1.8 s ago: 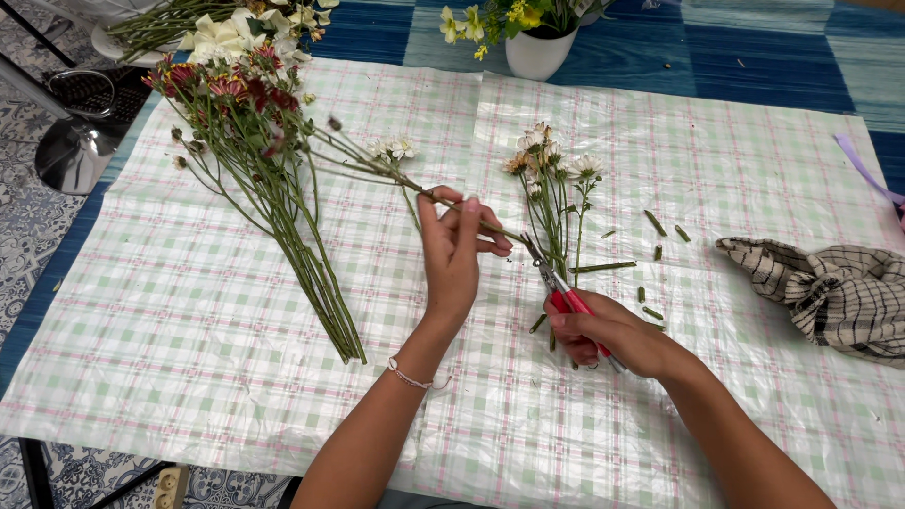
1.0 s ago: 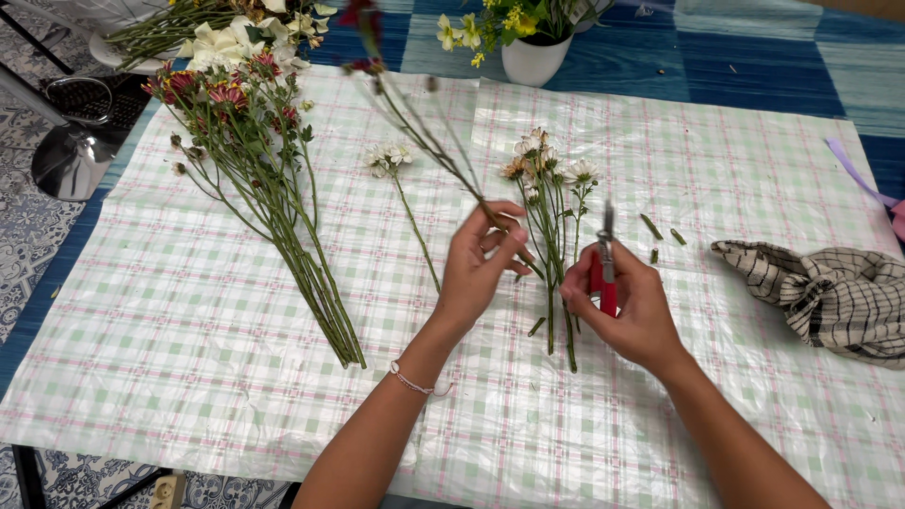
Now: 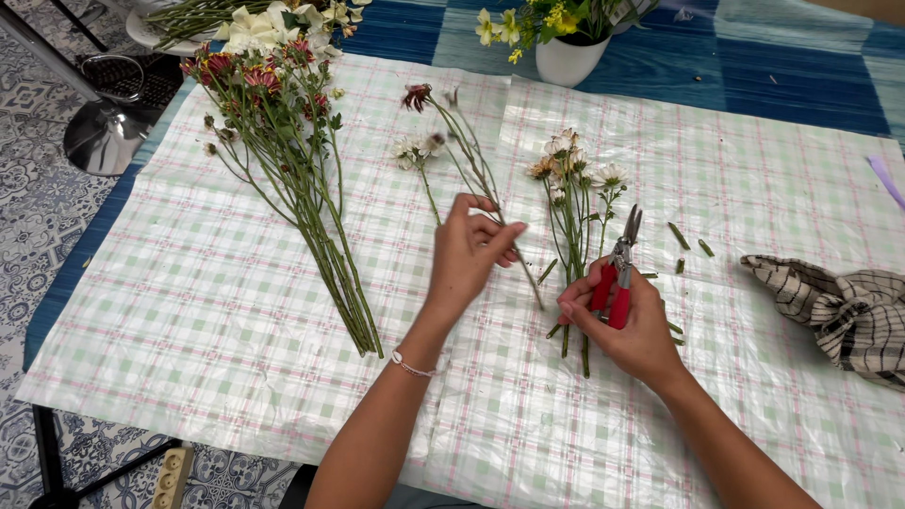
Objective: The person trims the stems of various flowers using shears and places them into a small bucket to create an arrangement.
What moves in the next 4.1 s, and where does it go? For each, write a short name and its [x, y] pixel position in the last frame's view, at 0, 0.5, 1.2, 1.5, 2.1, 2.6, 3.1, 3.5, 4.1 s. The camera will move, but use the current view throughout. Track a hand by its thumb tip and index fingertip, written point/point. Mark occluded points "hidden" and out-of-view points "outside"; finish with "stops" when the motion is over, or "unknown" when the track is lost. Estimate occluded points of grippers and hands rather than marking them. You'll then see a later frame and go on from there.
red-handled pruning shears: [618, 271] [615, 271] [608, 265] [613, 262] [608, 260] [613, 263] [605, 265] stops
branched dark red flower stem: [484, 195] [446, 198] [456, 195] [457, 196] [546, 189] [572, 208] [571, 213] [563, 213] [563, 207]
left hand: [523, 228]/[494, 213] [467, 232]/[446, 215] [536, 258]/[523, 244] [470, 238]/[437, 221] [536, 237]/[527, 243] [555, 253]/[553, 268] [552, 254]/[555, 268] [552, 252]/[549, 267] [553, 253]/[543, 268]
right hand: [566, 309]/[585, 288] [570, 309]/[583, 287] [584, 300]/[603, 280] [591, 300]/[609, 279] [601, 285]/[630, 262] [613, 271]/[641, 251] [608, 277]/[633, 263] [607, 283]/[627, 270] [603, 285]/[624, 260]

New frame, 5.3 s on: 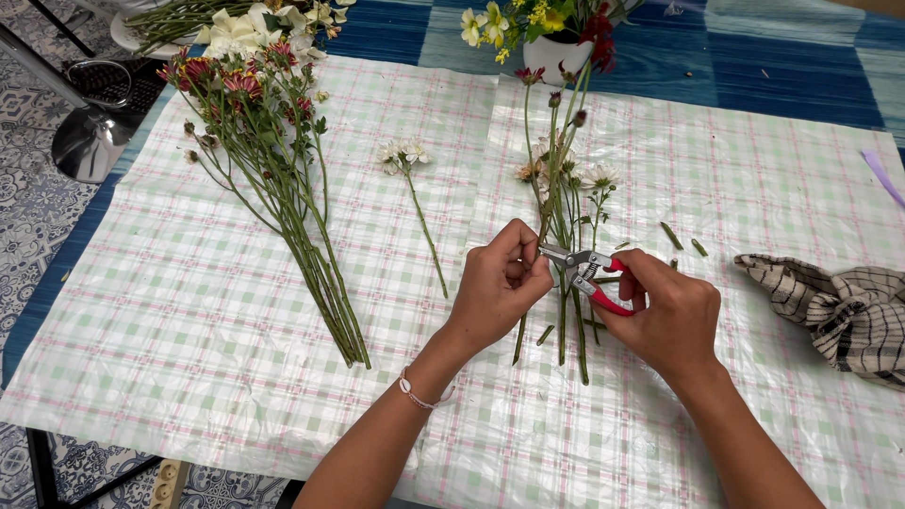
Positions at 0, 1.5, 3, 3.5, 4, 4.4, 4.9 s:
red-handled pruning shears: [590, 273] [594, 271] [606, 261] stops
branched dark red flower stem: [549, 209] [549, 204] [542, 214] [545, 218] [545, 219] [559, 225] [555, 226]
left hand: [540, 261]/[530, 265] [537, 261]/[528, 263] [525, 259]/[512, 270] [529, 263]/[517, 273] stops
right hand: [599, 290]/[614, 272] [602, 293]/[614, 279] [618, 282]/[635, 259] stops

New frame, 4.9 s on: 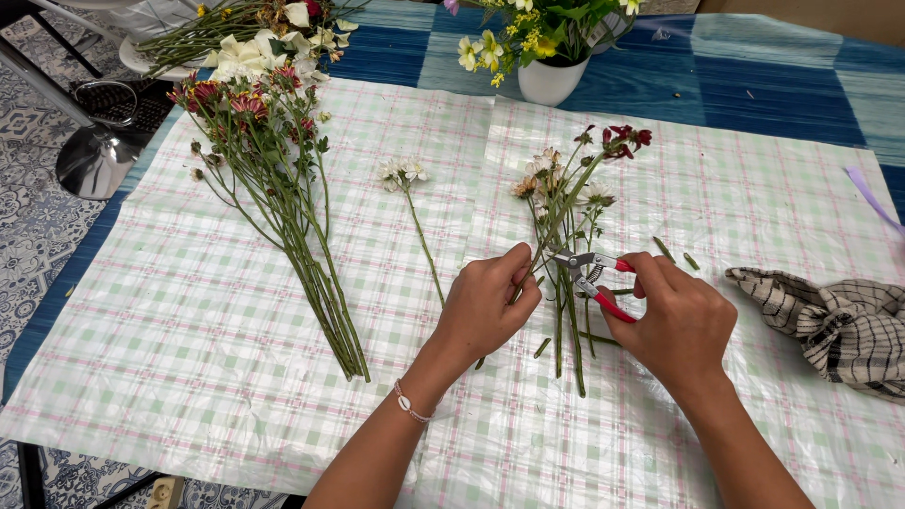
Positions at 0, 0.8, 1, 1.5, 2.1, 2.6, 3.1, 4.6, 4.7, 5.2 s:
left hand: [531, 279]/[519, 287] [523, 279]/[518, 286] [522, 275]/[513, 286] [533, 281]/[525, 290] [526, 277]/[516, 288] [537, 280]/[525, 294] [534, 278]/[523, 290] [542, 266]/[536, 278] [542, 265]/[536, 278] [533, 261]/[528, 273]

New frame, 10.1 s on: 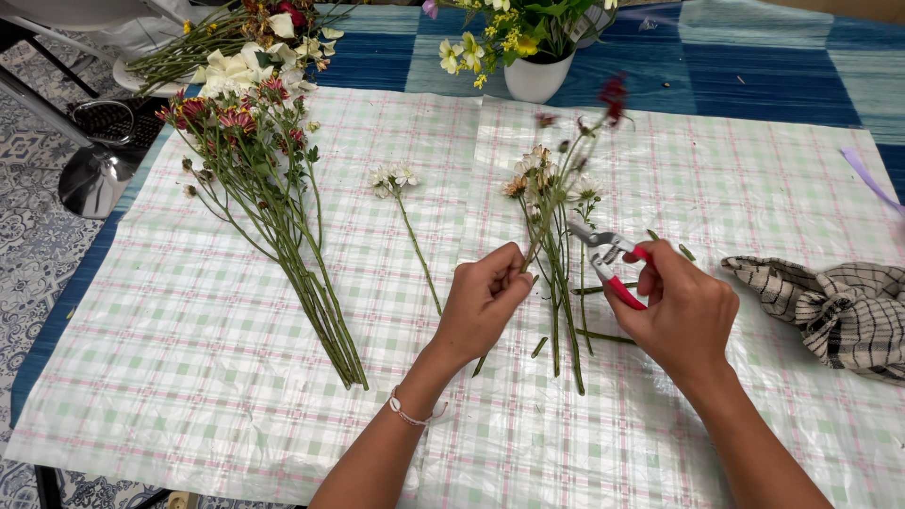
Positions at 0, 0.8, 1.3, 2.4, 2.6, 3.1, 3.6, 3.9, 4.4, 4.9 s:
red-handled pruning shears: [609, 256] [603, 258] [615, 254] [648, 236] [647, 237] [647, 241] [644, 242] [641, 244] [644, 245] [683, 249]
branched dark red flower stem: [544, 229] [564, 238] [561, 233] [579, 241] [578, 242] [576, 243] [576, 242] [576, 242] [573, 242] [565, 241]
left hand: [525, 276]/[517, 290] [538, 280]/[525, 298] [534, 278]/[524, 294] [546, 289]/[522, 302] [544, 291]/[524, 305] [548, 293]/[537, 310] [546, 292]/[537, 307] [546, 292]/[537, 306] [543, 290]/[532, 305] [542, 284]/[532, 309]
right hand: [613, 282]/[630, 263] [608, 289]/[626, 261] [618, 281]/[635, 265] [632, 257]/[668, 250] [631, 258]/[666, 252] [638, 264]/[658, 254] [630, 269]/[651, 263] [627, 272]/[647, 264] [626, 271]/[643, 272] [648, 255]/[664, 248]

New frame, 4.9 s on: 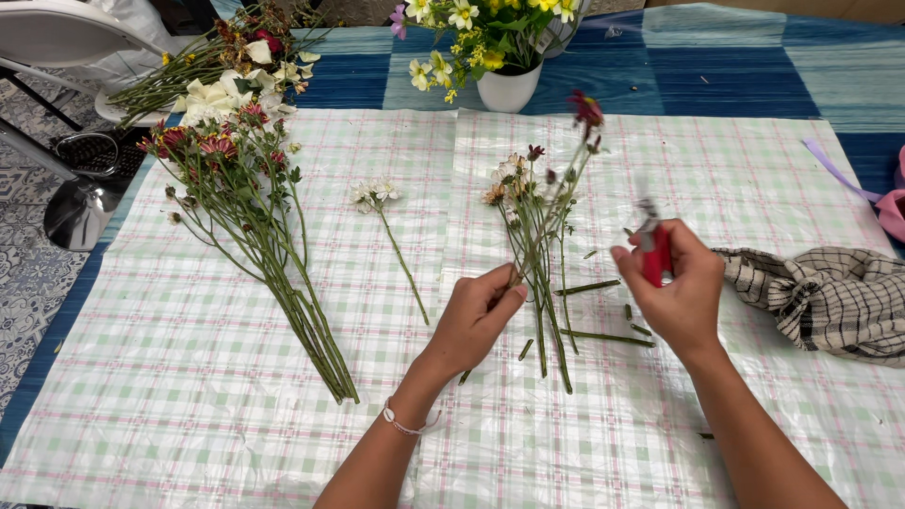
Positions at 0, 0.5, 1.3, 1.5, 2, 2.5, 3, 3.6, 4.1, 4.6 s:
red-handled pruning shears: [652, 243] [703, 229] [710, 230] [706, 233] [681, 231] [683, 232] [693, 232] [680, 242] [698, 236] [699, 236]
branched dark red flower stem: [539, 243] [585, 276] [586, 278] [571, 269] [582, 275] [583, 275] [582, 273] [579, 274] [588, 279] [586, 277]
left hand: [520, 286]/[512, 310] [550, 322]/[537, 343] [551, 322]/[542, 345] [544, 311]/[540, 336] [550, 318]/[533, 340] stops
right hand: [619, 252]/[634, 244] [629, 244]/[658, 240] [630, 246]/[664, 242] [632, 254]/[667, 243] [619, 249]/[643, 241] [620, 245]/[647, 243] [616, 253]/[646, 244] [609, 257]/[634, 245] [621, 247]/[645, 244] [624, 251]/[647, 242]

